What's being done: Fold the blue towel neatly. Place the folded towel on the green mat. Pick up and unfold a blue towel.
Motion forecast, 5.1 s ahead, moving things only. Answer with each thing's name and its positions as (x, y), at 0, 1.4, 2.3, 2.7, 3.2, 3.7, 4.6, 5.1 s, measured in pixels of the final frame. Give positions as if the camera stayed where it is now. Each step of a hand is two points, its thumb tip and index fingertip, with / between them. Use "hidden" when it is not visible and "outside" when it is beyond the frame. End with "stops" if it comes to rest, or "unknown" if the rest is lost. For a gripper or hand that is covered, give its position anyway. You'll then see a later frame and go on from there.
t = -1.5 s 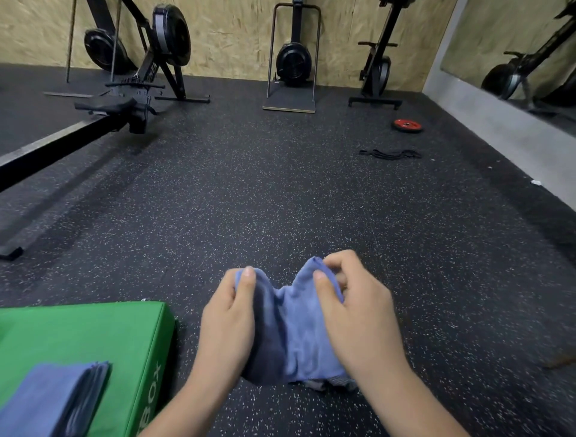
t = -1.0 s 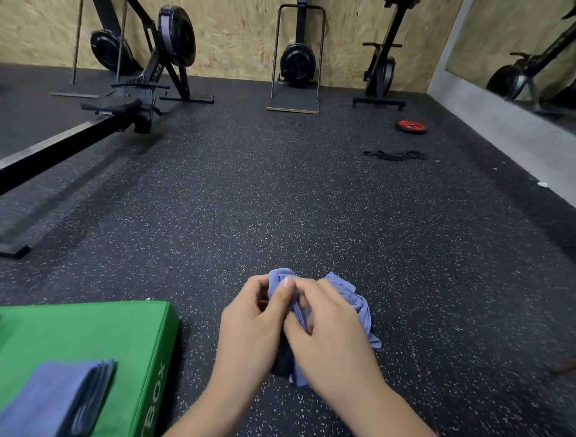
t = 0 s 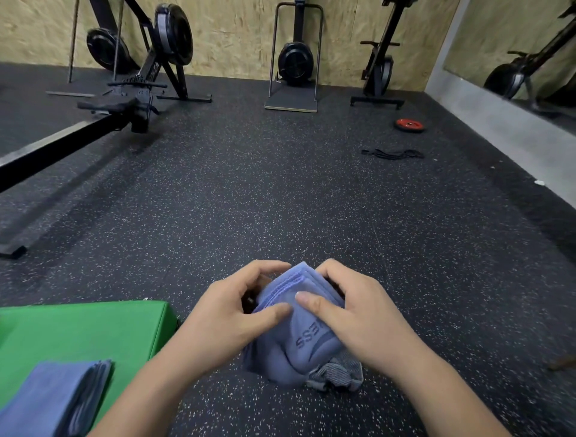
blue towel: (292, 329) (336, 297) (268, 315) (255, 346) (174, 364) (71, 387) (60, 393) (60, 393)
left hand: (287, 307)/(290, 270) (299, 316)/(297, 285) (264, 301)/(254, 274) (207, 350)/(206, 321) (110, 340)/(106, 314) outside (218, 305)/(217, 301) (290, 302)/(290, 297)
right hand: (303, 294)/(318, 296) (356, 244)/(365, 263) (273, 310)/(283, 275) (237, 330)/(240, 324) (146, 386)/(153, 361) (48, 401)/(56, 389) (268, 333)/(268, 338) (349, 333)/(348, 335)

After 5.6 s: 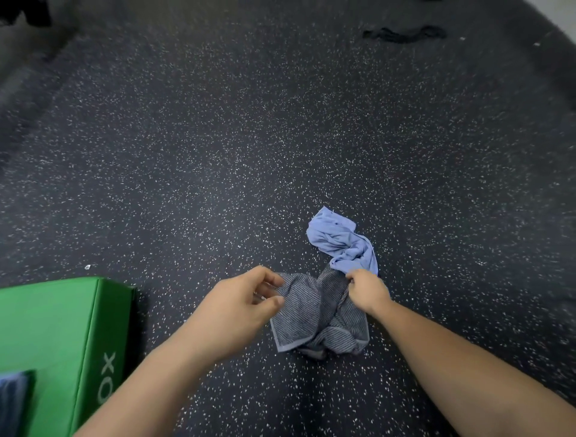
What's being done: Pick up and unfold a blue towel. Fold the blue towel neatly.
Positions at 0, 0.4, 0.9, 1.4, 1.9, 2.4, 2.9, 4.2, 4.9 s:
blue towel: (342, 243) (332, 241) (296, 352) (294, 371) (193, 378) (152, 399) (213, 388) outside outside
left hand: (282, 295)/(283, 284) (276, 293)/(279, 280) (307, 323)/(307, 290) (253, 322)/(260, 335) outside unknown
right hand: (354, 282)/(347, 276) (340, 263)/(344, 258) (307, 321)/(303, 282) (274, 413)/(288, 395) outside (353, 416)/outside unknown

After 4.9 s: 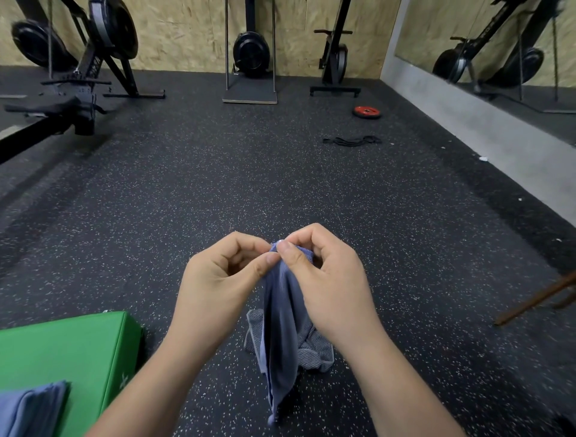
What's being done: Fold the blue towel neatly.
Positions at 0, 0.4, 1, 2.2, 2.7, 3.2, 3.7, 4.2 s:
blue towel: (284, 320) (264, 294) (268, 287) (301, 301) (256, 320) (277, 314) (269, 269) (252, 326)
left hand: (275, 260)/(272, 255) (231, 236)/(231, 237) (215, 228)/(214, 221) (252, 308)/(260, 306) (270, 278)/(269, 280) (247, 291)/(255, 291) (198, 275)/(206, 274) (255, 286)/(257, 289)
right hand: (284, 245)/(284, 255) (277, 268)/(303, 273) (322, 239)/(316, 205) (342, 219)/(350, 229) (267, 294)/(268, 276) (302, 250)/(304, 260) (339, 226)/(339, 237) (264, 285)/(268, 257)

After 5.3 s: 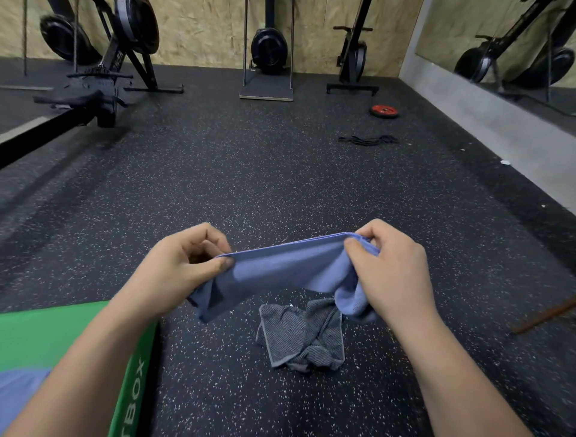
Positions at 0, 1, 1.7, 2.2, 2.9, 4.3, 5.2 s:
blue towel: (288, 268) (303, 269) (293, 262) (285, 335) (276, 327) (274, 315) (274, 293)
left hand: (229, 262)/(225, 257) (238, 291)/(235, 289) (210, 253)/(206, 249) (244, 271)/(236, 259) (272, 285)/(269, 251) (262, 280)/(262, 260) (244, 250)/(240, 241)
right hand: (355, 242)/(361, 254) (372, 233)/(370, 240) (370, 235)/(371, 241) (317, 264)/(330, 273) (284, 286)/(283, 274) (287, 271)/(290, 275) (317, 269)/(308, 259)

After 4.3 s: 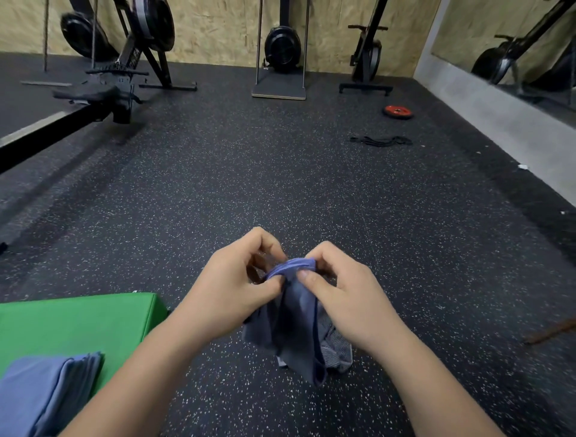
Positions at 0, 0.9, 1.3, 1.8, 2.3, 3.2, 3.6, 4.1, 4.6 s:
blue towel: (290, 315) (290, 293) (267, 333) (307, 318) (307, 291) (299, 279) (290, 318) (276, 304) (281, 325)
left hand: (278, 279)/(279, 259) (261, 249)/(258, 239) (293, 285)/(280, 276) (280, 330)/(275, 318) (232, 309)/(235, 292) (216, 232)/(221, 237) (278, 263)/(279, 260) (284, 278)/(284, 257) (277, 291)/(295, 264)
right hand: (303, 272)/(307, 275) (334, 270)/(326, 260) (280, 295)/(284, 292) (310, 270)/(310, 279) (363, 237)/(362, 243) (389, 226)/(388, 237) (300, 270)/(312, 274) (295, 285)/(274, 271) (289, 302)/(291, 276)

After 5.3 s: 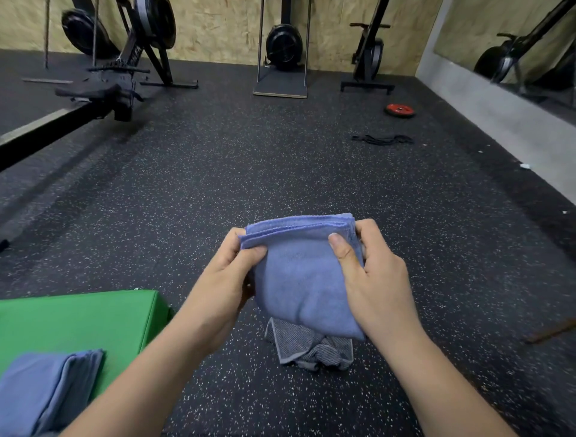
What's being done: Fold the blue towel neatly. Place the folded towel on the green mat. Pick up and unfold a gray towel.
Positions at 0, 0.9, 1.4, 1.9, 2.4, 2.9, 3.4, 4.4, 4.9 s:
blue towel: (304, 275) (284, 307) (195, 314) outside outside outside hidden hidden hidden
gray towel: (311, 347) (311, 347) (311, 347) (311, 347) (311, 347) (311, 347) (311, 347) (314, 329) (315, 328)
left hand: (265, 250)/(269, 247) (250, 290)/(242, 250) (172, 286)/(155, 254) outside outside (48, 400)/(32, 402) (226, 323)/(228, 316) (283, 353)/(289, 350) (288, 351)/(287, 349)
right hand: (337, 237)/(346, 250) (310, 294)/(316, 257) (237, 322)/(242, 279) outside/(18, 385) outside (118, 370)/(116, 357) (278, 330)/(274, 328) (343, 373)/(343, 356) (345, 355)/(345, 357)

